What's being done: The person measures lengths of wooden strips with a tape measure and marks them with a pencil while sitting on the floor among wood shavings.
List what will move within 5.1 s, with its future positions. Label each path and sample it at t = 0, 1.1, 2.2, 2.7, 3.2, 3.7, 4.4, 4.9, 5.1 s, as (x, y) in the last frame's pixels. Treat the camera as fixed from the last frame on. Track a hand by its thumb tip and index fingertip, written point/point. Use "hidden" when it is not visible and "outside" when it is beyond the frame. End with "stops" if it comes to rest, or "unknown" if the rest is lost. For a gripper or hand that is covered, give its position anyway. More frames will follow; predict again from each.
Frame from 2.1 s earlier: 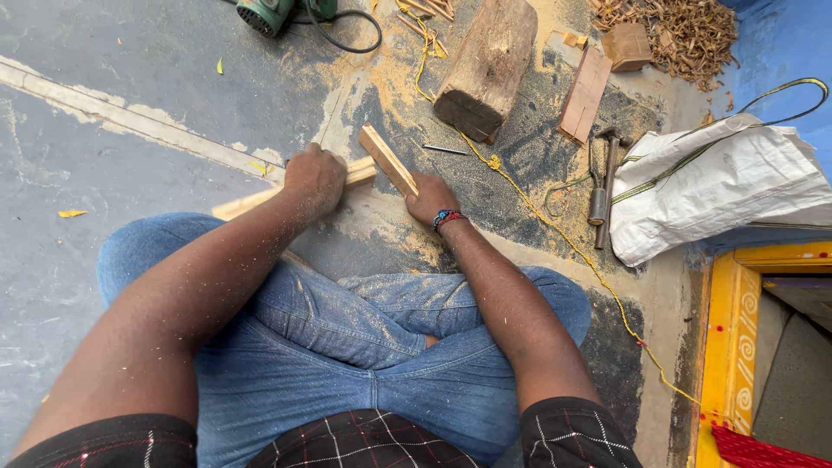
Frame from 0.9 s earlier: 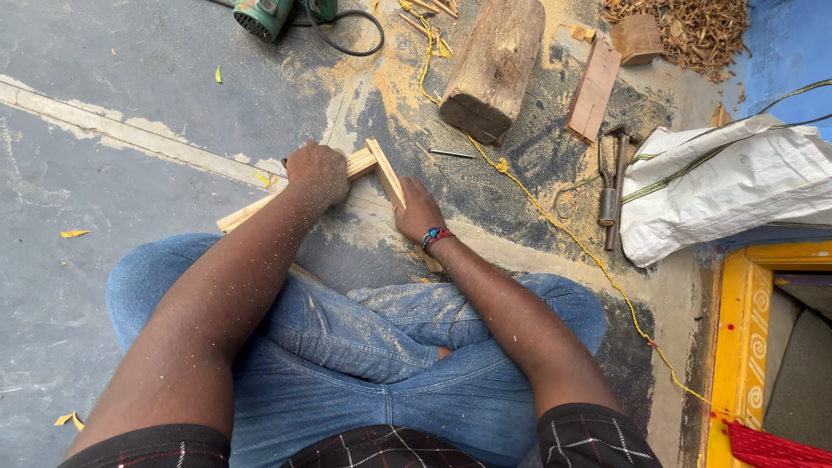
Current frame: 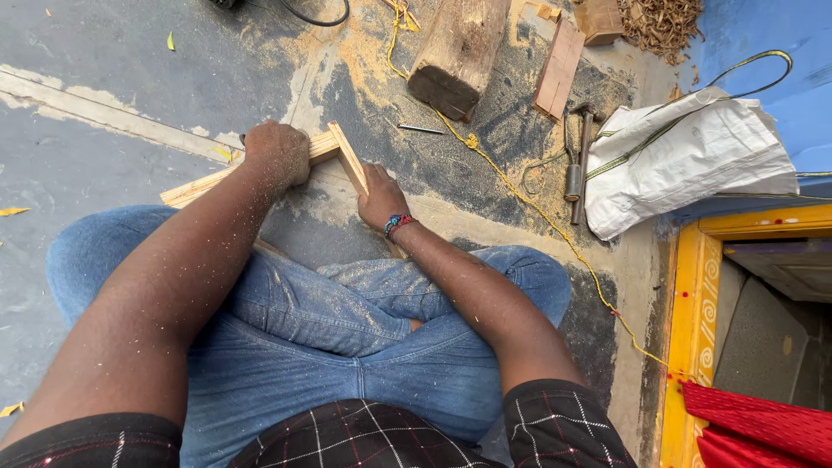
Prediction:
flat plywood strip: (365, 189) (364, 222) (369, 202) (359, 193) stops
pale-edged plywood strip: (251, 166) (238, 188) (237, 159) (231, 154) (235, 153) (235, 155) (234, 152) (233, 161) (233, 155)
pale-edged plywood strip: (255, 174) (243, 197) (243, 168) (235, 162) stops
left hand: (294, 170)/(291, 156) (286, 184)/(301, 165) (334, 159)/(325, 128) (294, 152)/(316, 123) (297, 156)/(315, 126) (313, 155)/(316, 124) (301, 151)/(317, 127) stops
right hand: (364, 196)/(366, 167) (346, 209)/(352, 183) (360, 189)/(362, 173) (350, 188)/(357, 163) (348, 187)/(356, 164) (329, 148)/(375, 94) (343, 181)/(350, 155) stops

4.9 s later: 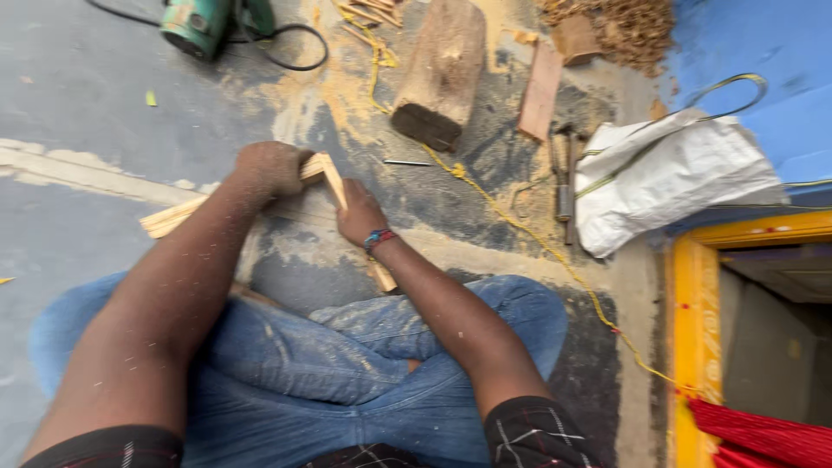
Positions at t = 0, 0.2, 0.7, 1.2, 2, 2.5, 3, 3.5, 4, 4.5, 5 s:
flat plywood strip: (354, 221) (354, 219) (352, 223) (352, 225) (350, 230) (349, 209) (369, 186) (379, 164) (391, 168) (396, 165) (384, 145)
pale-edged plywood strip: (231, 192) (231, 186) (233, 188) (227, 187) (225, 190) (224, 187) (242, 174) (296, 208) (306, 203) (277, 203) (289, 207)
pale-edged plywood strip: (234, 200) (234, 195) (234, 199) (226, 203) (226, 216) (228, 211) (245, 191) (304, 210) (323, 210) stops
small tape measure: hidden hidden hidden hidden hidden hidden hidden hidden (283, 203) (283, 195) (283, 185)
left hand: (302, 183)/(314, 155) (297, 180)/(312, 155) (291, 186)/(311, 154) (290, 185)/(299, 163) (256, 187)/(255, 177) (257, 186)/(253, 172) (279, 171)/(266, 164) (328, 192)/(291, 178) (317, 185)/(295, 187) (280, 183)/(269, 176) (307, 165)/(295, 126)
right hand: (341, 207)/(342, 182) (339, 205)/(341, 181) (337, 210)/(343, 184) (335, 206)/(340, 181) (324, 218)/(341, 188) (340, 204)/(339, 174) (369, 195)/(373, 169) (380, 172)/(379, 137) (391, 173)/(379, 141) (394, 168)/(378, 131) (381, 148)/(352, 113)

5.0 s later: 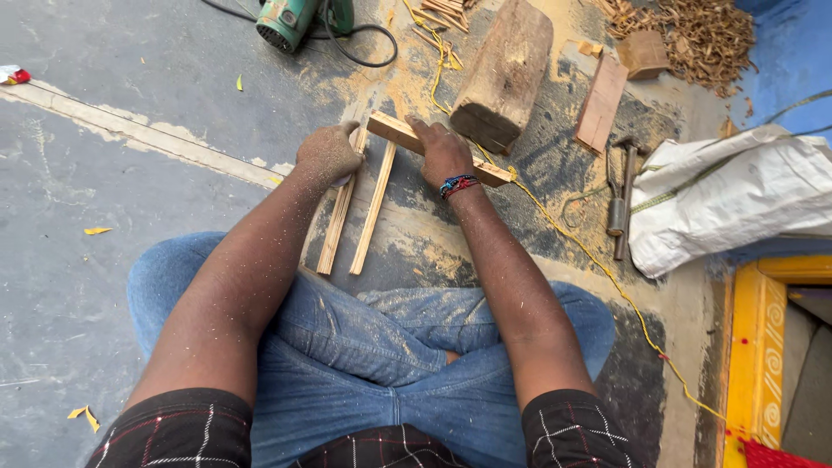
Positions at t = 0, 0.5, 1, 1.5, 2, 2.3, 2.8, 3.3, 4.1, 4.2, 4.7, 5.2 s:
small tape measure: (338, 179) (333, 178) (333, 178) (332, 180) (332, 181) (332, 183) hidden hidden (367, 230) (361, 218) hidden hidden
left hand: (363, 162)/(355, 125) (354, 166)/(357, 125) (357, 163)/(358, 124) (356, 165)/(355, 125) (355, 166)/(353, 125) (361, 166)/(352, 123) (391, 208)/(366, 193) (388, 210)/(370, 205) (395, 209)/(371, 201) (393, 199)/(363, 192) (343, 181)/(335, 174) (338, 187)/(331, 177)
right hand: (434, 151)/(409, 116) (429, 150)/(403, 118) (429, 147)/(403, 118) (427, 143)/(402, 119) (423, 141)/(401, 120) (424, 145)/(402, 121) (421, 143)/(402, 119) (420, 142)/(397, 116) (418, 144)/(393, 112) stops

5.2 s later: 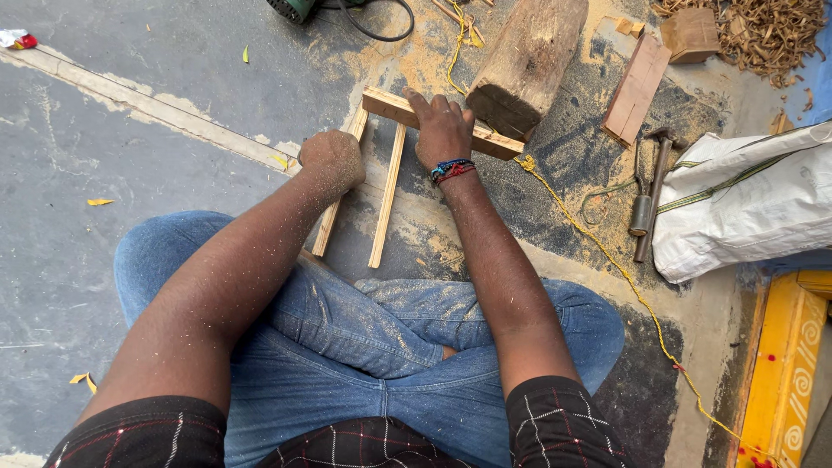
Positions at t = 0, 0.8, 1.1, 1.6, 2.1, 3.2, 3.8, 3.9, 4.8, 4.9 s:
flat plywood strip: (442, 125) (444, 126) (445, 127) (443, 127) (445, 126) (477, 202) (470, 224) (469, 223) (473, 215) (470, 212)
pale-edged plywood strip: (339, 182) (339, 179) (340, 180) (338, 181) (339, 180) (339, 193) (335, 199) (334, 199) (341, 186) (341, 185)
left hand: (346, 172)/(340, 162) (344, 176)/(336, 167) (347, 173)/(336, 165) (345, 176)/(336, 168) (349, 175)/(337, 166) (359, 189)/(334, 169) (340, 183)/(315, 176) (336, 183)/(312, 177) (341, 202)/(327, 198) (340, 203)/(329, 200)
right hand: (431, 127)/(408, 91) (433, 131)/(410, 96) (435, 130)/(412, 96) (435, 127)/(410, 97) (436, 128)/(410, 95) (484, 201)/(475, 167) (468, 228)/(483, 197) (469, 227)/(486, 195) (463, 228)/(484, 198) (460, 228)/(481, 196)

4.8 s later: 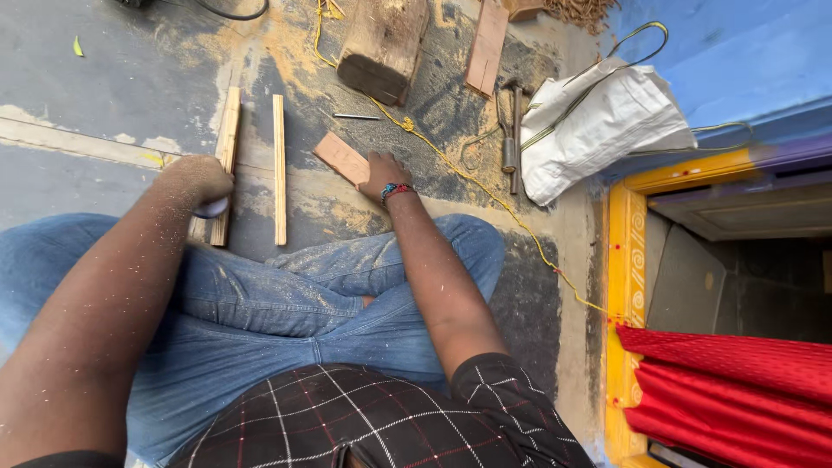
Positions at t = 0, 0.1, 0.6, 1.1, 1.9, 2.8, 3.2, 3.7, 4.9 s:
flat plywood strip: (367, 175) (364, 173) (358, 174) (355, 173) (352, 173) (352, 173) (354, 177) (365, 166) (308, 166)
pale-edged plywood strip: (225, 166) (223, 165) (246, 166) (262, 167) (254, 168) (254, 165) (262, 167) (269, 186) (269, 186)
small tape measure: (212, 205) (214, 203) (239, 200) (242, 204) (239, 204) (236, 202) (234, 200) (219, 201) hidden
left hand: (228, 183)/(212, 182) (228, 184)/(215, 184) (255, 178)/(241, 174) (268, 181)/(252, 177) (267, 183)/(253, 178) (266, 178)/(251, 174) (268, 176)/(250, 171) (263, 192)/(238, 176) (252, 148)/(241, 90)
right hand: (360, 189)/(374, 158) (356, 189)/(370, 157) (350, 184)/(358, 157) (307, 163)/(322, 140) (269, 199)/(280, 155) (266, 195)/(281, 152) (310, 160)/(328, 140) (350, 173)/(359, 145) (308, 146)/(279, 117)

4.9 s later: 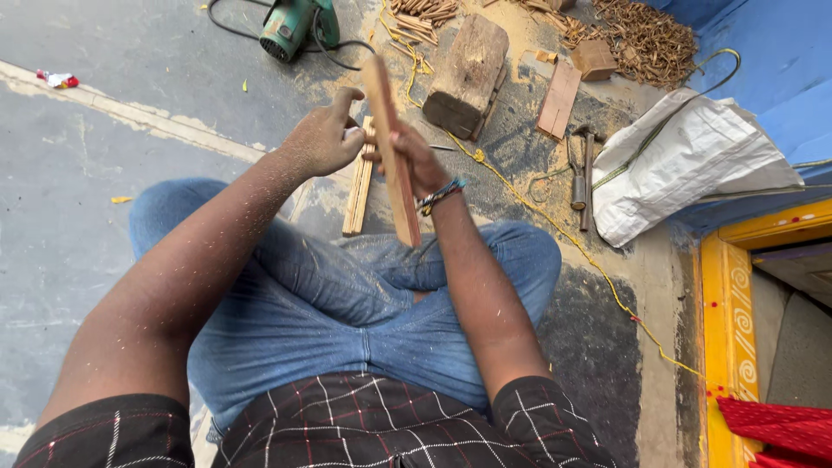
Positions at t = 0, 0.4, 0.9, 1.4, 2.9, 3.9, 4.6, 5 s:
flat plywood strip: (393, 152) (408, 160) (445, 147) (437, 172) (431, 170) (481, 135) (605, 134) (585, 250)
pale-edged plywood strip: (355, 177) (355, 177) (355, 177) (355, 177) (355, 177) (355, 177) (385, 101) (410, 64)
pale-edged plywood strip: (364, 178) (364, 178) (364, 178) (364, 178) (364, 178) (364, 178) (392, 103) (413, 66)
small tape measure: hidden (341, 150) (326, 153) (325, 155) (330, 149) hidden (344, 165) (371, 119)
left hand: (356, 133)/(354, 98) (366, 146)/(360, 137) (334, 150)/(335, 154) (334, 152)/(332, 156) (336, 148)/(332, 153) (375, 216)/(339, 219) (372, 145)/(366, 148) (386, 89)/(393, 91)
right hand: (394, 136)/(376, 123) (414, 144)/(400, 135) (433, 159)/(447, 128) (424, 187)/(424, 151) (418, 191)/(418, 151) (466, 151)/(488, 121) (582, 136)/(632, 136) (582, 232)/(602, 229)

